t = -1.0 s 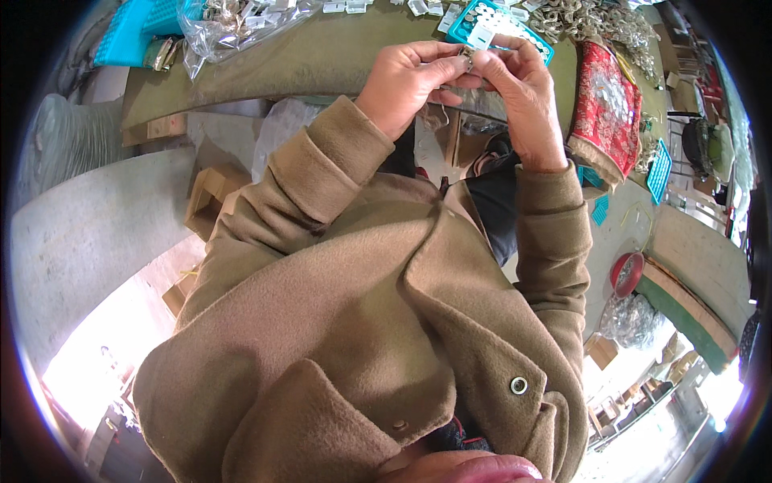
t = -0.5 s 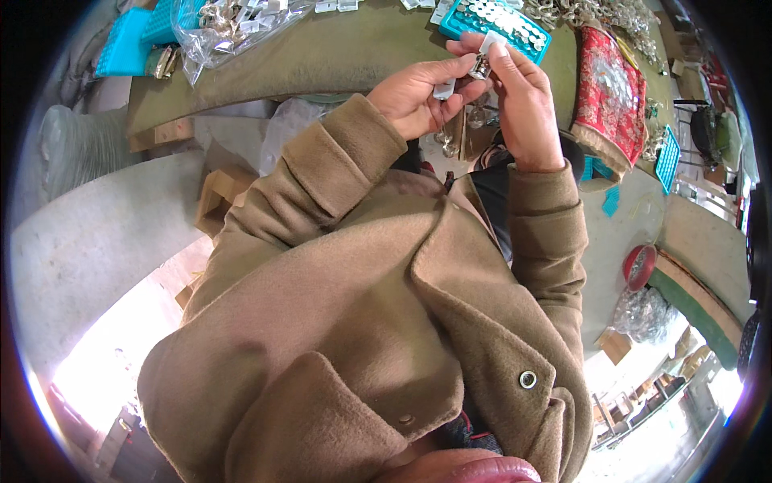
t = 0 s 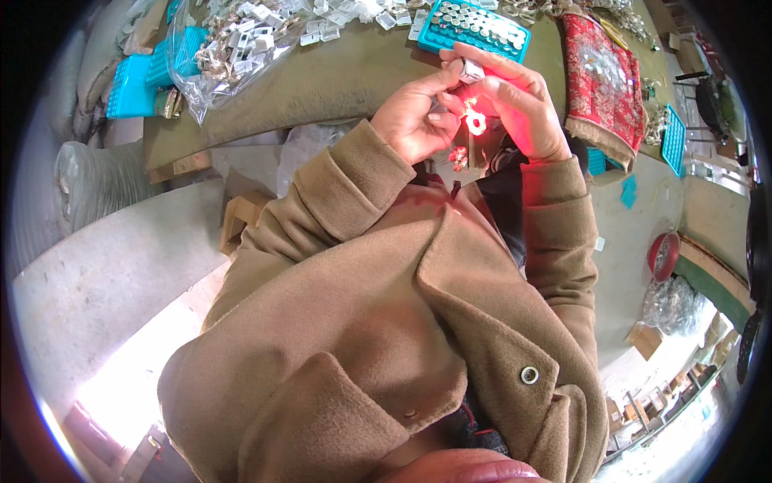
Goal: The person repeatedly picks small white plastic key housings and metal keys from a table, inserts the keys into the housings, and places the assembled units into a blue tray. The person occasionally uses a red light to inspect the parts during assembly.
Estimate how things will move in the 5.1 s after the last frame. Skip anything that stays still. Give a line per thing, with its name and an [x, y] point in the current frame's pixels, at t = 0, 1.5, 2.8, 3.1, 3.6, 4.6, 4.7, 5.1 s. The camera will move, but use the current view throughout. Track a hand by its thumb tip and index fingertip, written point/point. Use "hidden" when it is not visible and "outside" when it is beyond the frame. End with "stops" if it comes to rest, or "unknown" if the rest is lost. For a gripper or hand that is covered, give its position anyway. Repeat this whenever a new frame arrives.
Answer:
white plastic housing with wired LED string: [470, 72] [533, 107] [492, 72] [477, 70] [455, 67] [448, 87] [444, 84] [444, 80]
left hand: [449, 60]/[461, 65] [533, 99]/[541, 116] [474, 64]/[496, 74] [461, 60]/[478, 69] [438, 61]/[457, 67] [441, 84]/[453, 88] [433, 78]/[447, 88] [442, 78]/[445, 85]
right hand: [482, 77]/[459, 45] [596, 95]/[597, 94] [543, 71]/[536, 60] [528, 73]/[520, 64] [490, 70]/[482, 51] [470, 88]/[467, 82] [468, 88]/[466, 81] [460, 80]/[450, 70]

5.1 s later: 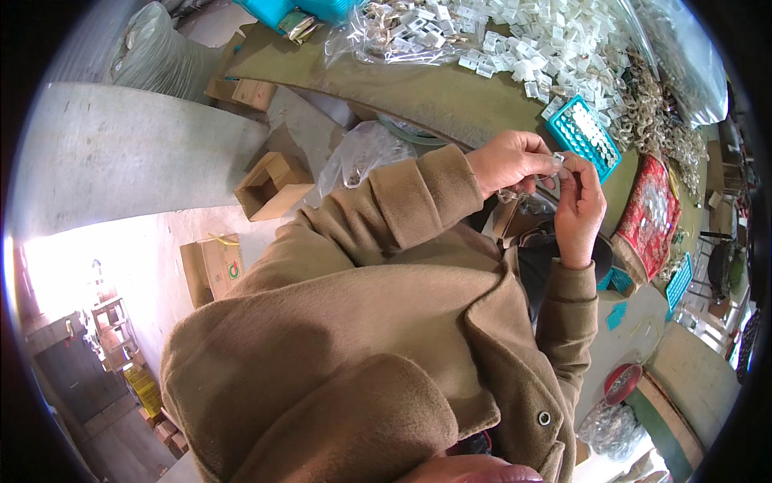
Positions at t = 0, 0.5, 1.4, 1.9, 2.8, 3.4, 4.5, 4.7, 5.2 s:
LED string with small green circuit board: hidden hidden hidden hidden [576, 72] [577, 128] [570, 174] [560, 179] [534, 172]
left hand: [558, 161]/[555, 167] [462, 17]/[458, 5] [555, 92]/[540, 67] [494, 92]/[499, 72] [543, 80]/[549, 67] [572, 116]/[578, 123] [565, 174]/[565, 173] [546, 174]/[547, 179] [489, 85]/[477, 76]
right hand: [567, 169]/[566, 159] [592, 158]/[588, 144] [592, 154]/[587, 141] [554, 56]/[572, 69] [578, 65]/[576, 68] [605, 134]/[584, 123] [574, 176]/[576, 171] [574, 170]/[575, 169] [540, 163]/[540, 164]

